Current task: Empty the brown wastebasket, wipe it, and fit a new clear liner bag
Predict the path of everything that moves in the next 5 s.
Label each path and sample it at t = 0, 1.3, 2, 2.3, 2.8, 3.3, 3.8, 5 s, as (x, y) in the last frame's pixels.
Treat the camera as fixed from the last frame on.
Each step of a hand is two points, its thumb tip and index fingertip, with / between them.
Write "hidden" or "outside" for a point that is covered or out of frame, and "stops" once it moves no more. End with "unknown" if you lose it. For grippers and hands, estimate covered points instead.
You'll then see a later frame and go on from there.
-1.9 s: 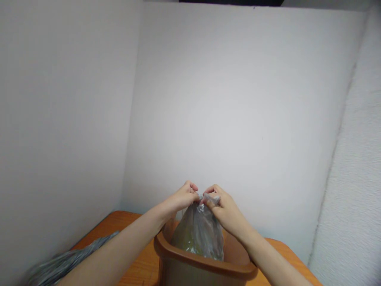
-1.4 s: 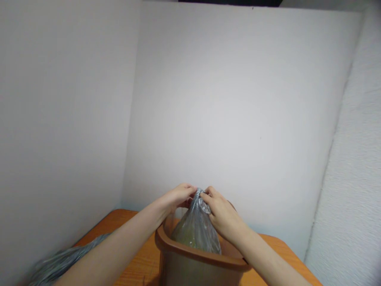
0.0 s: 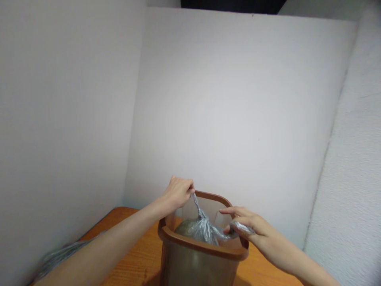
brown wastebasket: (202, 250) (202, 250) (202, 250) (203, 255) (203, 254) (201, 276) outside outside
filled clear trash bag: (198, 238) (251, 165) (288, 250) (282, 251) stops
white wipe: hidden hidden hidden hidden outside outside hidden (182, 277)
left hand: (194, 190)/(193, 195) (178, 188)/(180, 193) (179, 194)/(178, 194) (178, 201)/(179, 207) (174, 215)/(178, 213) (166, 244)/(167, 229) outside/(161, 267) outside/(162, 270)
right hand: (232, 224)/(224, 236) (303, 100)/(287, 105) (303, 204)/(301, 210) (285, 225)/(288, 228) (285, 265)/(279, 250) outside outside (176, 275)/(180, 259)

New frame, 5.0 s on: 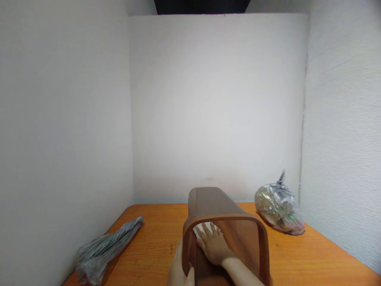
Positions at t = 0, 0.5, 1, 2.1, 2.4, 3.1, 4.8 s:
brown wastebasket: (223, 237) (224, 239) (226, 241) (232, 238) (231, 239) (237, 244) (227, 242)
white wipe: (204, 230) (211, 254) outside hidden hidden (245, 277) (213, 231)
left hand: (188, 262)/(185, 238) (194, 259)/(190, 235) (190, 242)/(204, 215) (206, 263)/(200, 223) (207, 258)/(199, 223) (203, 263)/(202, 219) (188, 249)/(203, 216)

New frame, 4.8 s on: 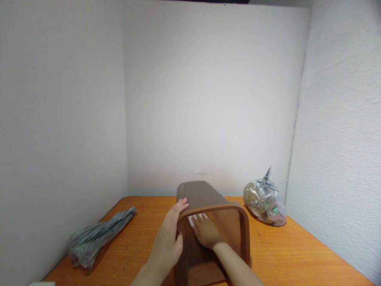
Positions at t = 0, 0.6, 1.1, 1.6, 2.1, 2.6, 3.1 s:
white wipe: (197, 220) (214, 256) (212, 261) (193, 255) (203, 217) (216, 246) (240, 253)
left hand: (173, 236)/(189, 207) (176, 232)/(185, 204) (175, 261)/(177, 234) (186, 212)/(194, 207) (201, 211)/(202, 204) (205, 210)/(203, 208) (195, 200)/(194, 200)
right hand: (189, 235)/(189, 223) (218, 276)/(206, 256) (218, 285)/(204, 261) (200, 273)/(189, 263) (195, 231)/(194, 220) (220, 261)/(209, 245) (255, 276)/(230, 255)

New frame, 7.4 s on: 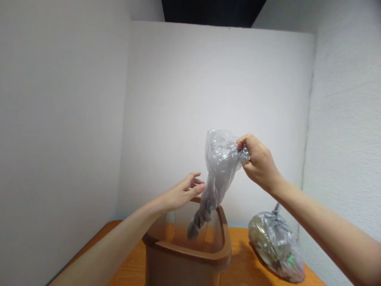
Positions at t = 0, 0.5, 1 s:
empty clear liner bag: (219, 173) (200, 193) (206, 211)
left hand: (206, 187)/(207, 180) (169, 199)/(168, 198) (163, 187)/(160, 163)
right hand: (248, 160)/(240, 152) (248, 167)/(238, 162) (249, 199)/(239, 197)

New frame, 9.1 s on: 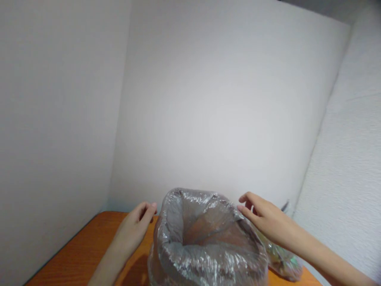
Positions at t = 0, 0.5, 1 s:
brown wastebasket: (207, 248) (217, 277) outside
empty clear liner bag: (207, 238) (217, 262) (228, 280)
left hand: (161, 202)/(157, 216) (174, 222)/(161, 239) (176, 269)/(174, 280)
right hand: (234, 208)/(235, 215) (259, 248)/(252, 245) outside/(295, 253)

